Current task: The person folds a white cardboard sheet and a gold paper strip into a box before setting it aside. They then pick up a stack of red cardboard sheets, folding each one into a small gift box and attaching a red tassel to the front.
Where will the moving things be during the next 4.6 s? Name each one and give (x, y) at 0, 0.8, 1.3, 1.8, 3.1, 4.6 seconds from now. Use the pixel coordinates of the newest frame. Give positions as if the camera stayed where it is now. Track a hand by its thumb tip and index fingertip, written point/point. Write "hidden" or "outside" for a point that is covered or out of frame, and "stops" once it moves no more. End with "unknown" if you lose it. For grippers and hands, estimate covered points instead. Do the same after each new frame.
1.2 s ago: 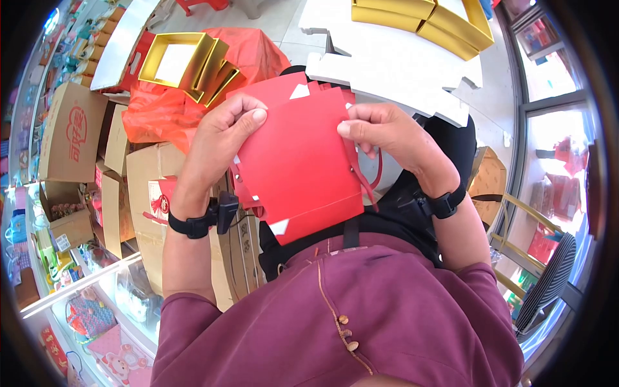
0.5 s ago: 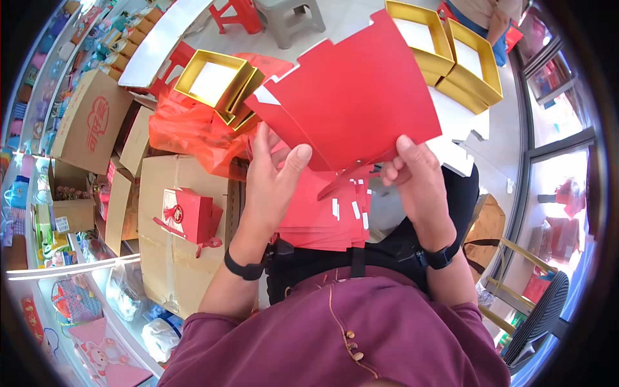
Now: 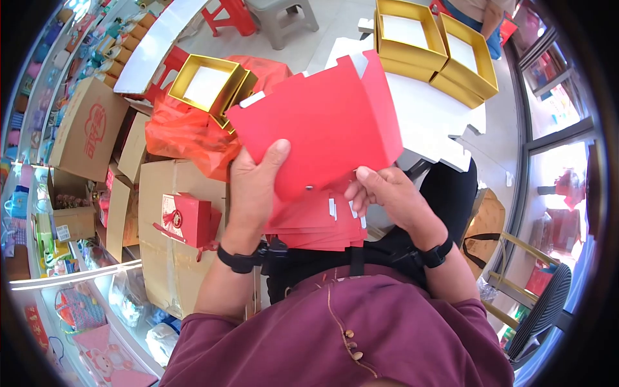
red cardboard gift box blank: (317, 126) (305, 142) (288, 148) (297, 151) (298, 156) (300, 167)
left hand: (283, 139)/(283, 124) (258, 151)/(259, 137) (220, 155)/(234, 129) (255, 137)/(247, 127) (249, 150)/(249, 134) (243, 155)/(256, 138)
right hand: (361, 167)/(353, 191) (354, 149)/(356, 132) (347, 131)/(342, 115) (341, 135)/(341, 112) (352, 132)/(333, 114) (340, 135)/(328, 130)

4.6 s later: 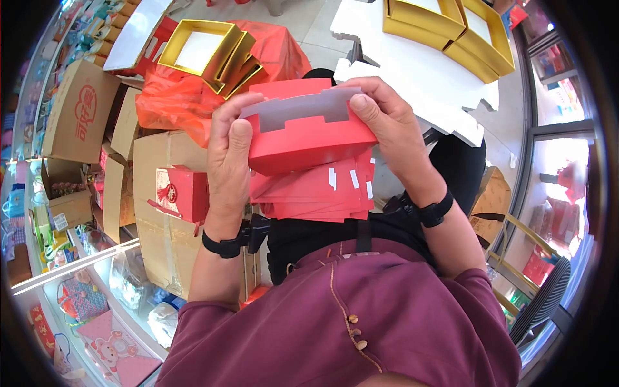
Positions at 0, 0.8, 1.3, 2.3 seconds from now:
red cardboard gift box blank: (306, 131) (306, 136) (314, 133) (323, 132)
left hand: (239, 118)/(255, 99) (260, 122)/(272, 111) (304, 158)/(295, 125) (300, 149)/(313, 132)
right hand: (353, 95)/(338, 90) (346, 118)/(336, 107) (352, 110)/(344, 107) (356, 107)/(346, 103)

